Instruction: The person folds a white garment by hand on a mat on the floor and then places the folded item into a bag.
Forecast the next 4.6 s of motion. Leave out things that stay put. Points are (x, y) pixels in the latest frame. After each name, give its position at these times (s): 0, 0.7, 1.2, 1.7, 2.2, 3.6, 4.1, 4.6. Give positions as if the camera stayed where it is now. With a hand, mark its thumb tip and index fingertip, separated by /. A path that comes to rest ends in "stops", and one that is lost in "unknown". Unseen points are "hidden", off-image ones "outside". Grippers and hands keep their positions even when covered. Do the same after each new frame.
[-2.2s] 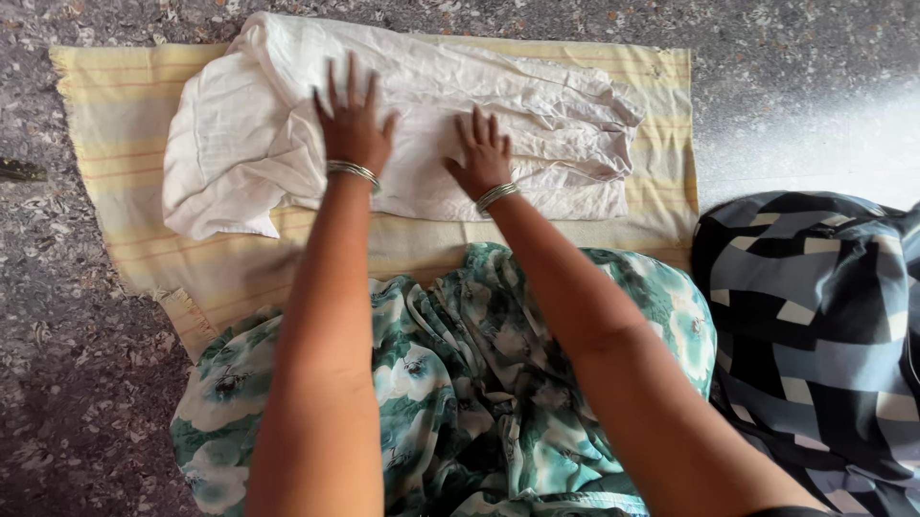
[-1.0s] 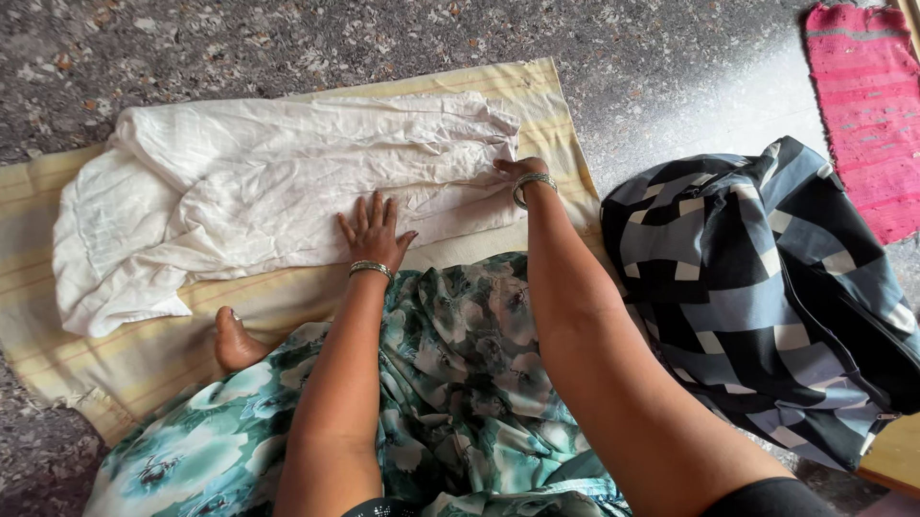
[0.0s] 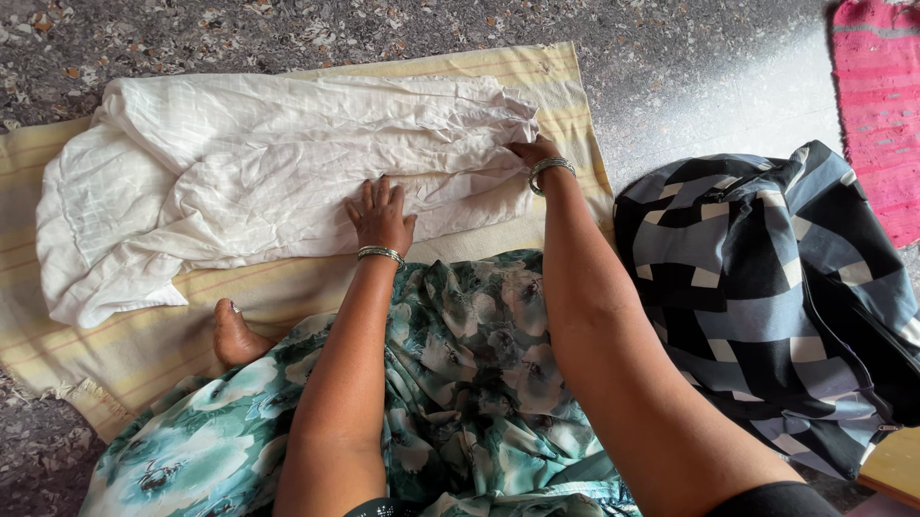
white garment: (287, 175) (270, 176) (232, 172) (202, 175) (239, 183) (234, 185) (215, 173) (235, 178)
left hand: (412, 216)/(398, 187) (318, 167)/(355, 144) (266, 169)/(302, 136) (205, 190)/(217, 176) (362, 210)/(350, 195) (334, 200)/(322, 196) (266, 174)/(261, 178) (318, 87)/(314, 63)
right hand: (506, 146)/(522, 146) (503, 131)/(507, 97) (297, 180)/(298, 108) (391, 147)/(381, 117) (381, 141)/(379, 133) (347, 170)/(345, 163) (326, 165)/(316, 148) (335, 187)/(327, 188)

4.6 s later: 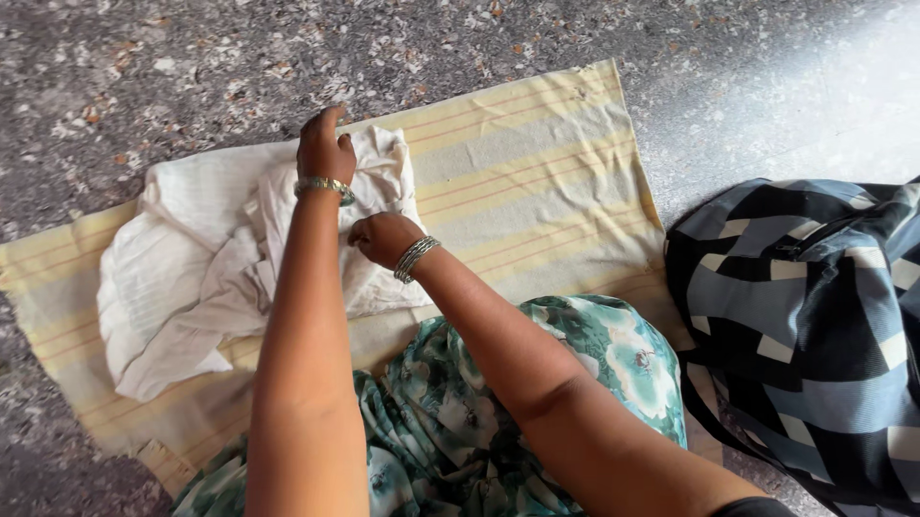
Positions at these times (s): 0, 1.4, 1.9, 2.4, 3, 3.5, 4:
white garment: (266, 241) (241, 245) (248, 249) (262, 245) (260, 242) stops
left hand: (343, 137)/(337, 114) (297, 191)/(293, 199) (282, 157)/(281, 174) (349, 208)/(316, 199) (332, 214)/(321, 223) (316, 204)/(297, 207) (330, 221)/(315, 208)
right hand: (360, 242)/(354, 242) (362, 223)/(354, 213) (348, 240)/(348, 242) (405, 173)/(413, 166) (391, 175)/(399, 188) (378, 175)/(385, 165) (345, 211)/(343, 199)

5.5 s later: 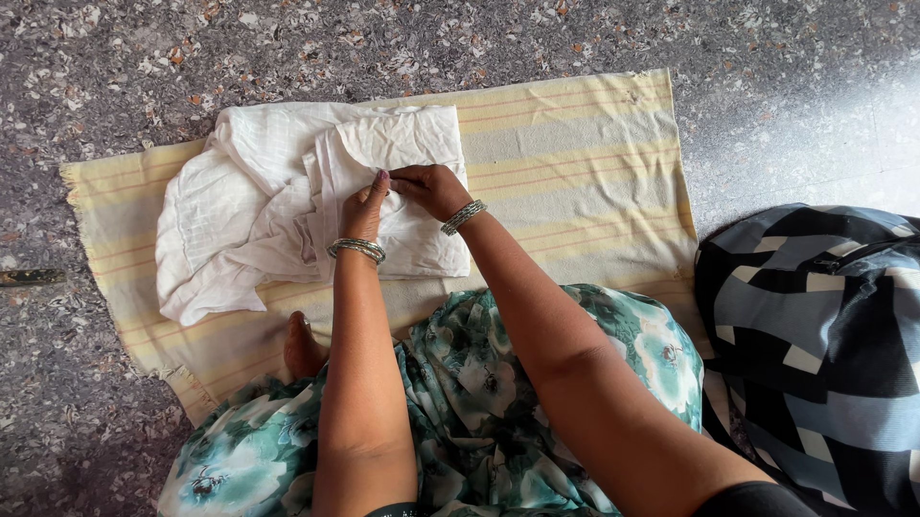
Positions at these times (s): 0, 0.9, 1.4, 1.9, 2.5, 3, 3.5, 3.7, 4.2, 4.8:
white garment: (313, 201) (315, 200) (315, 199) (315, 201) (320, 196) (307, 196) (325, 183) (322, 184) (327, 176) (424, 201)
left hand: (381, 173)/(390, 189) (397, 192)/(398, 183) (393, 197)/(396, 187) (411, 213)/(417, 207) (405, 171)/(402, 156) (398, 194)/(364, 166) (299, 225)/(274, 250) (297, 226)/(300, 251) (343, 203)/(321, 194) (443, 253)/(426, 253)
right hand: (392, 187)/(388, 175) (403, 181)/(398, 170) (409, 178)/(402, 164) (441, 124)/(421, 130) (471, 134)/(472, 115) (426, 180)/(438, 169) (447, 147)/(448, 136) (433, 172)/(443, 158) (447, 167)/(453, 134) (561, 189)/(580, 161)

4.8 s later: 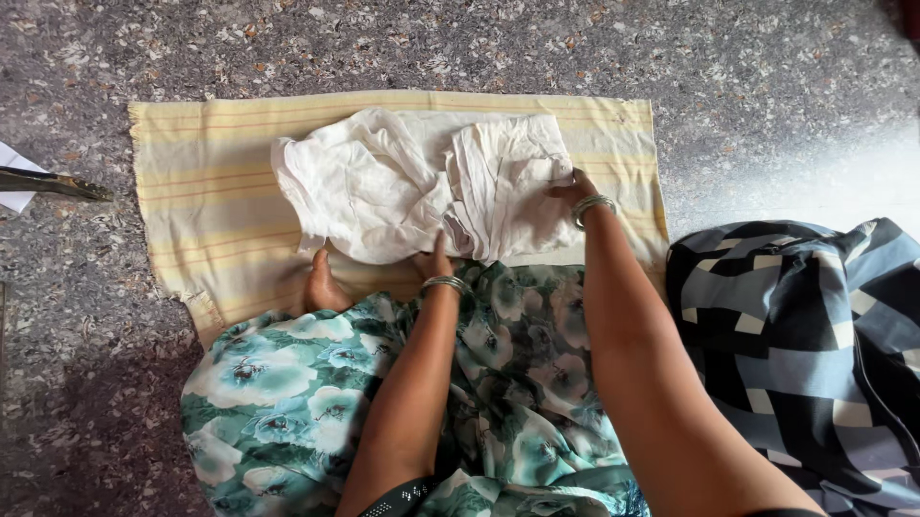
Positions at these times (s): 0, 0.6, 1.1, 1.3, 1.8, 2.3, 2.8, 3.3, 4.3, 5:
left hand: (442, 231)/(423, 236) (329, 219)/(318, 232) (399, 213)/(376, 205) (476, 232)/(458, 239) (507, 224)/(490, 221) (512, 224)/(485, 216) (554, 249)/(526, 204) (540, 235)/(500, 215) (472, 217)/(462, 212) (463, 221)/(461, 197)
right hand: (545, 187)/(561, 170) (497, 183)/(499, 142) (484, 187)/(487, 159) (496, 167)/(507, 142) (537, 179)/(537, 170) (492, 166)/(514, 135) (536, 167)/(542, 142) (470, 178)/(491, 132) (487, 126)/(499, 100) (506, 201)/(498, 180)

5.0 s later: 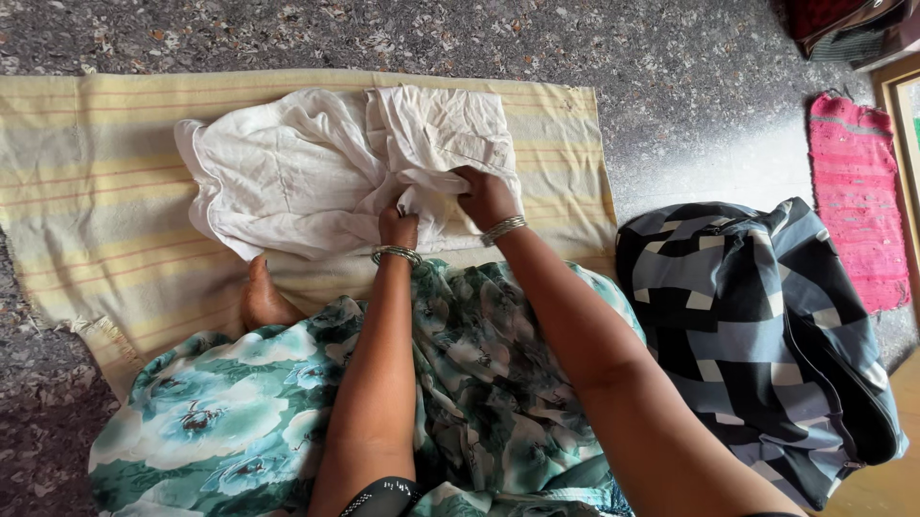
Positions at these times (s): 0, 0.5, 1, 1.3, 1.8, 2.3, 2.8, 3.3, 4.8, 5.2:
left hand: (412, 214)/(408, 189) (395, 192)/(392, 188) (354, 192)/(346, 198) (440, 211)/(433, 195) (433, 212)/(416, 179) (417, 213)/(383, 176) stops
right hand: (461, 196)/(452, 173) (460, 203)/(455, 181) (411, 272)/(398, 237) (469, 175)/(467, 163) (429, 165)/(443, 129) (412, 161)/(432, 121) (377, 143)/(390, 104) (421, 92)/(426, 63) (426, 171)/(432, 156) (433, 148)/(427, 129)

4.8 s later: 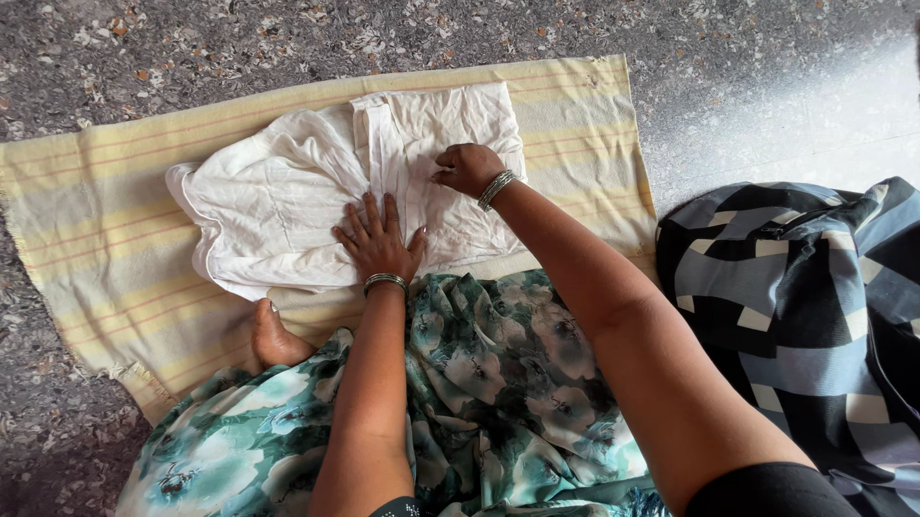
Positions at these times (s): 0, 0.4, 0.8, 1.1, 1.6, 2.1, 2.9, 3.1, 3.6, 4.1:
left hand: (422, 231)/(386, 194) (421, 230)/(385, 196) (421, 228)/(386, 197) (422, 228)/(390, 196) (425, 164)/(402, 164) (401, 158)/(395, 167) (422, 158)/(408, 157) (494, 178)/(485, 150) (466, 197)/(436, 158) (424, 209)/(391, 178)
right hand: (432, 181)/(439, 162) (436, 156)/(427, 136) (471, 123)/(483, 88) (470, 137)/(487, 101) (461, 143)/(480, 102) (460, 144)/(479, 103) (464, 136)/(477, 101) (492, 112)/(484, 94) (447, 151)/(452, 113) (459, 140)/(473, 100)

